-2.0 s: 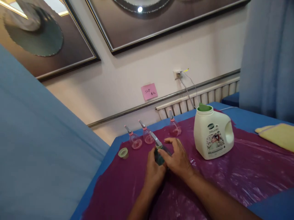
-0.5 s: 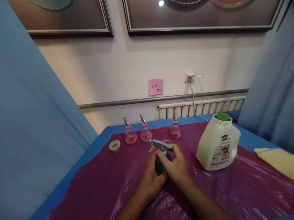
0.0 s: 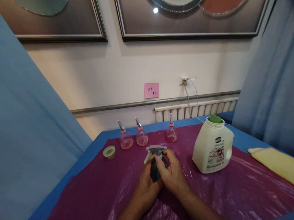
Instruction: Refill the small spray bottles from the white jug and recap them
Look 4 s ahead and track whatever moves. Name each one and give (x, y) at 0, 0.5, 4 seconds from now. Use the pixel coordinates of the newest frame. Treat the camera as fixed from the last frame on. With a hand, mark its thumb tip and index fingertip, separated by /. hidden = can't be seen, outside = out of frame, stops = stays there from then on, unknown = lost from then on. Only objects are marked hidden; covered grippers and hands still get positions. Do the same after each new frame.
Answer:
teal translucent spray bottle: (156, 170) (154, 170) (162, 169)
grey and pale green spray head: (156, 150) (161, 150) outside
right hand: (157, 158)/(157, 156) (156, 157)/(157, 152) (224, 137)/(225, 140)

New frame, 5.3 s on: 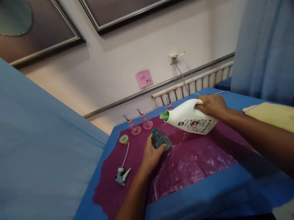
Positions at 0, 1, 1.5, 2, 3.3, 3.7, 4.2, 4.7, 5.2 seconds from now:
teal translucent spray bottle: (161, 141) (147, 138) stops
white jug with green spout: (192, 119) (187, 123) (187, 123) stops
left hand: (165, 144)/(156, 132) (149, 146)/(146, 130) (145, 147)/(146, 129) (144, 148)/(148, 131) (142, 146)/(148, 129) stops
right hand: (195, 104)/(199, 103) (190, 108)/(193, 107) (189, 109)/(191, 108) (187, 110)/(189, 109) stops

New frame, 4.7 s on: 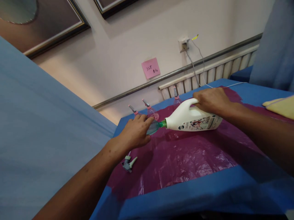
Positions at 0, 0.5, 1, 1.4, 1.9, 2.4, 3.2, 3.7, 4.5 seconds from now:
teal translucent spray bottle: (153, 128) (153, 128) (153, 127) (154, 126) (155, 125) (156, 123) (158, 120) (156, 117) (166, 126)
white jug with green spout: (194, 117) (193, 117) (193, 117) (193, 117) (193, 117) (193, 117) (192, 117) (194, 115) (218, 104)
left hand: (146, 136)/(155, 120) (146, 135)/(155, 120) (146, 135)/(154, 120) (146, 133)/(156, 118) (146, 130)/(157, 117) (148, 128)/(157, 117) (151, 123)/(158, 116) (149, 124)/(158, 111) (171, 131)/(164, 118)
right hand: (195, 102)/(196, 101) (194, 102)/(195, 101) (194, 103)/(195, 101) (194, 102)/(195, 101) (194, 101)/(195, 100) (195, 102)/(196, 100) (196, 100)/(196, 100) (199, 99)/(200, 98) (228, 94)/(227, 95)

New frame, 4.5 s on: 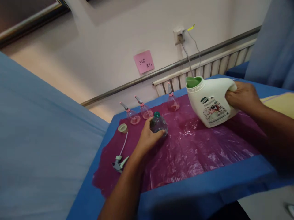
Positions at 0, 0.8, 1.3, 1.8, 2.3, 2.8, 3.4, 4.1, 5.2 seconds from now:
teal translucent spray bottle: (158, 125) (160, 129) (161, 130) (164, 127) (167, 130) (164, 130) (163, 130) stops
grey and pale green spray head: (119, 164) (119, 164) (119, 164) (119, 164) (123, 170) (124, 117) (155, 109) (159, 118) (156, 118)
white jug with green spout: (212, 102) (226, 99) (225, 100) (222, 101) stops
left hand: (164, 131)/(156, 118) (165, 136)/(157, 123) (166, 137)/(158, 124) (170, 136)/(162, 125) (172, 139)/(163, 126) (168, 138)/(161, 126) (166, 137)/(161, 126) (166, 138)/(162, 129) (167, 137)/(159, 121)
right hand: (222, 92)/(221, 93) (229, 102)/(232, 98) unknown

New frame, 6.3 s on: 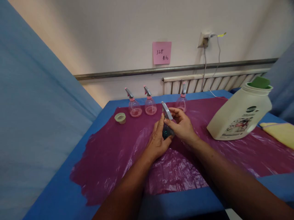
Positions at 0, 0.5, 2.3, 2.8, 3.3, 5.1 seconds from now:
teal translucent spray bottle: (168, 130) (167, 129) hidden (164, 127) (165, 128) (167, 105)
grey and pale green spray head: (167, 112) (164, 112) (159, 112) (157, 111) (158, 110) (167, 90)
right hand: (164, 120)/(168, 110) (170, 118)/(167, 108) (161, 120)/(164, 114) (164, 118)/(164, 115) (167, 117)/(170, 112) (163, 128)/(167, 133)

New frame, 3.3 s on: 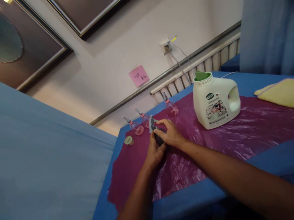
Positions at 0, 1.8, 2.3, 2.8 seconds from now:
teal translucent spray bottle: (159, 138) (159, 116) stops
grey and pale green spray head: (152, 124) (152, 105) stops
pink translucent spray bottle: (146, 121) (145, 120) (153, 134) (158, 140)
left hand: (168, 141)/(160, 130) (150, 119)/(143, 118) (163, 137)/(155, 130) (171, 143)/(164, 134)
right hand: (156, 130)/(157, 124) (152, 141)/(160, 143) (157, 132)/(157, 127) (160, 135)/(155, 128)

